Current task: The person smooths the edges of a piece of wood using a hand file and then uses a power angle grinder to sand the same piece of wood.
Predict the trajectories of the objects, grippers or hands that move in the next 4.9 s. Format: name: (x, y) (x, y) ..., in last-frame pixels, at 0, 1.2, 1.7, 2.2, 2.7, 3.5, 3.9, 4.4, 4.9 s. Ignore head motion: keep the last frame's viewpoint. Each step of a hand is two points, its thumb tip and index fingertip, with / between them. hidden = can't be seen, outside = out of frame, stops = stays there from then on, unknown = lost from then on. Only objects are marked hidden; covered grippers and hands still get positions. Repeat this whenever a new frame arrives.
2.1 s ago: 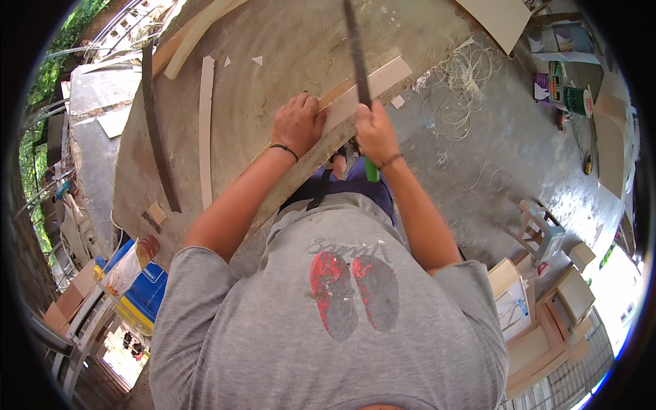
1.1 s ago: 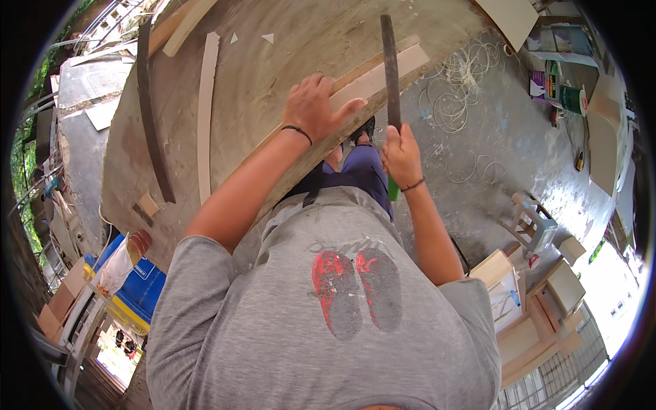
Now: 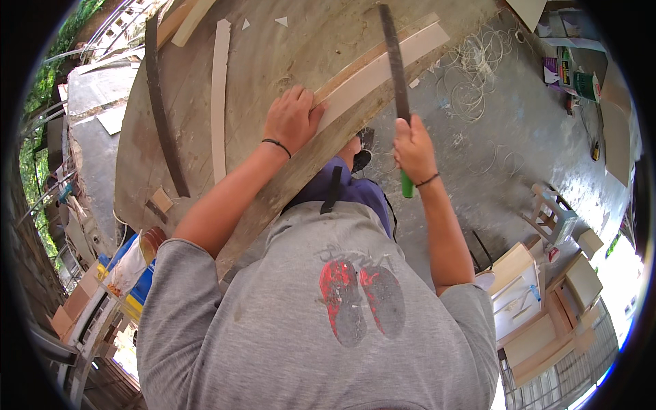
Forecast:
hand file with green handle: (402, 100) (358, 101) (334, 91) (371, 120) (443, 227) (358, 13) (228, 79) (235, 72) (235, 72)
long laminated wood piece: (338, 95) (329, 100) (327, 98) (337, 88) (331, 67) (304, 118) (317, 135) (343, 101) (357, 84)
left hand: (324, 105)/(308, 105) (344, 107)/(310, 105) (341, 101)/(309, 103) (328, 90)/(310, 94) (309, 73)/(304, 75) (298, 127)/(284, 130) (308, 147)/(295, 142) (311, 125)/(298, 125) (332, 95)/(325, 86)
right hand: (397, 119)/(398, 128) (358, 120)/(358, 126) (335, 109)/(335, 115) (361, 135)/(361, 139) (456, 211)/(453, 214) (398, 46)/(374, 12) (251, 64)/(240, 64) outside (413, 240)/(411, 240)

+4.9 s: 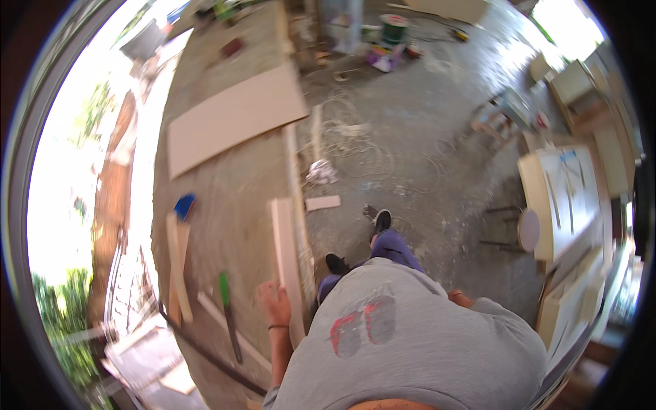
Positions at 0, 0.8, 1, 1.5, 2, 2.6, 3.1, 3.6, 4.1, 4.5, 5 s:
long laminated wood piece: (286, 269) hidden hidden hidden hidden hidden hidden hidden hidden hidden (284, 290)
red and black angle grinder: (412, 51) (412, 51) (412, 51) (412, 51) (412, 51) (412, 51) (414, 52) (421, 49) (463, 26) (502, 44) (496, 67)
left hand: (281, 286)/(273, 286) (383, 168)/(377, 186) (405, 130)/(399, 149) (426, 93)/(414, 106) (440, 50)/(429, 69) (458, 76)/(446, 85) (458, 75)/(450, 84) (458, 75)/(449, 85) (468, 55)/(457, 64) (489, 63)/(480, 75) (487, 83)/(476, 93)
right hand: (444, 284)/(444, 285) (472, 149)/(467, 150) (481, 162)/(480, 166) (482, 157)/(480, 163) (482, 61)/(481, 62) (437, 56)/(438, 59) (423, 65)/(419, 63) (429, 63)/(427, 63) (477, 45)/(468, 47) (506, 45)/(499, 45) (496, 62)/(491, 68)

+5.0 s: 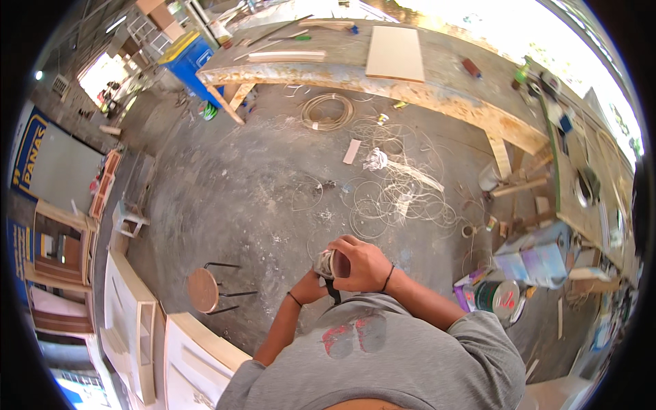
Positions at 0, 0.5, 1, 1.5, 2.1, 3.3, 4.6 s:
red and black angle grinder: (330, 264) (297, 199) (248, 130) (239, 98) (253, 55) (218, 79) (229, 82)
left hand: (338, 287)/(334, 255) (298, 225)/(294, 196) (265, 141)/(265, 131) (230, 93)/(244, 88) (253, 56)/(262, 59) (205, 88)/(223, 85) (215, 81)/(225, 84)
right hand: (339, 278)/(332, 246) (304, 202)/(295, 176) (241, 128)/(240, 106) (246, 101)/(249, 110) (248, 65)/(262, 69) (210, 73)/(224, 75) (233, 82)/(237, 86)

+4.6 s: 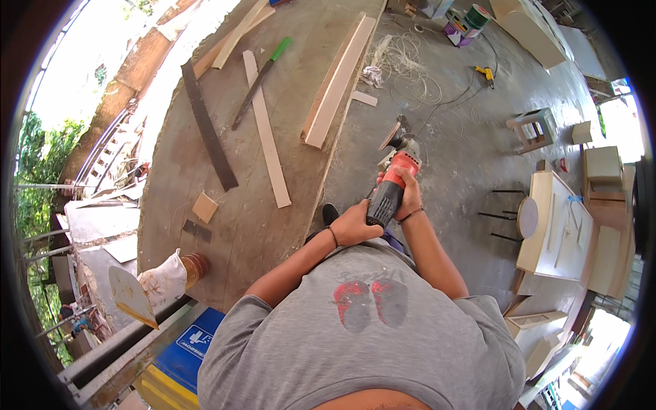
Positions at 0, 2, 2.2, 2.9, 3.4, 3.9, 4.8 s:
long laminated wood piece: (339, 79) (346, 109) (346, 110) (347, 111) (347, 110) stops
red and black angle grinder: (397, 176) (369, 203) (364, 203) (359, 205) (358, 205) (359, 200) (364, 189)
left hand: (378, 229)/(371, 210) (331, 123)/(329, 126) stops
right hand: (397, 167)/(389, 168) (367, 191)/(355, 204) (363, 191)/(352, 204) (357, 193)/(346, 207) (356, 191)/(345, 206) (358, 187)/(347, 202) (362, 177)/(352, 191)

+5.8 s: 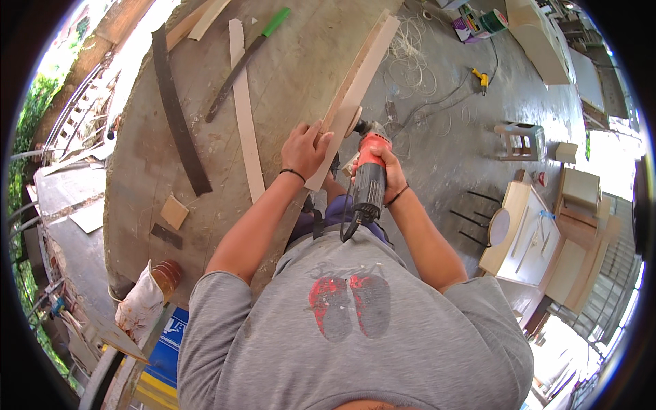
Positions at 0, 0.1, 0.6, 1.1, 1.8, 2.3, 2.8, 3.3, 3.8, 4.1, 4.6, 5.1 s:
long laminated wood piece: (350, 97) (351, 97) (352, 97) (351, 96) (351, 94) (351, 92) (353, 92) (351, 93) (354, 80) (340, 87) stops
red and black angle grinder: (372, 164) (376, 156) (385, 135) (393, 119) (404, 93) (410, 78) (417, 65) (426, 52) (446, 103) (452, 128) (458, 152) (455, 177)
left hand: (329, 135)/(320, 123) (330, 138)/(320, 122) (327, 146)/(319, 126) (327, 147)/(320, 128) (327, 150)/(318, 129) (326, 152)/(318, 132) (327, 155)/(317, 133) (324, 158)/(313, 135) (341, 141)/(317, 104) (332, 133)/(306, 107) (325, 108)/(326, 109) (324, 85)/(347, 94)
right hand: (376, 146)/(358, 159) (379, 140)/(360, 153) (387, 119)/(370, 134) (395, 103)/(378, 115) (405, 79)/(389, 92) (412, 64)/(398, 74) (419, 51)/(405, 61) (430, 35)/(414, 46) (454, 90)/(439, 91) (460, 118)/(444, 119) (469, 142)/(454, 139) (466, 168)/(452, 163)

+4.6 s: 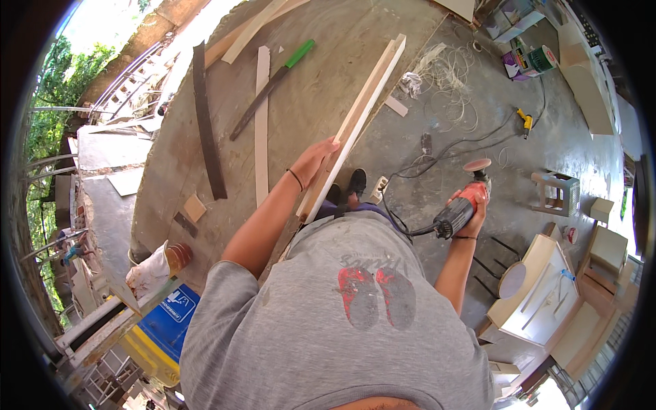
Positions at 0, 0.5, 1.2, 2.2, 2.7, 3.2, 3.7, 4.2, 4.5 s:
long laminated wood piece: (351, 125) (346, 130) (329, 115) (307, 134) stops
red and black angle grinder: (466, 203) (457, 228) (447, 238) (463, 204) (440, 181) (435, 169) (435, 166) (433, 165) (431, 162)
left hand: (335, 143)/(341, 142) (331, 123)/(355, 133) (300, 158)/(291, 121) (322, 121)/(305, 108) (312, 118)/(301, 127) (321, 118)/(309, 128) (321, 117)/(310, 128) unknown
right hand: (479, 194)/(467, 188) (469, 221)/(458, 213) (459, 232)/(446, 226) (468, 198)/(453, 196) (438, 176)/(433, 172) (433, 162)/(424, 161) (433, 161)/(424, 161) (430, 160)/(423, 159) (428, 158)/(422, 156)

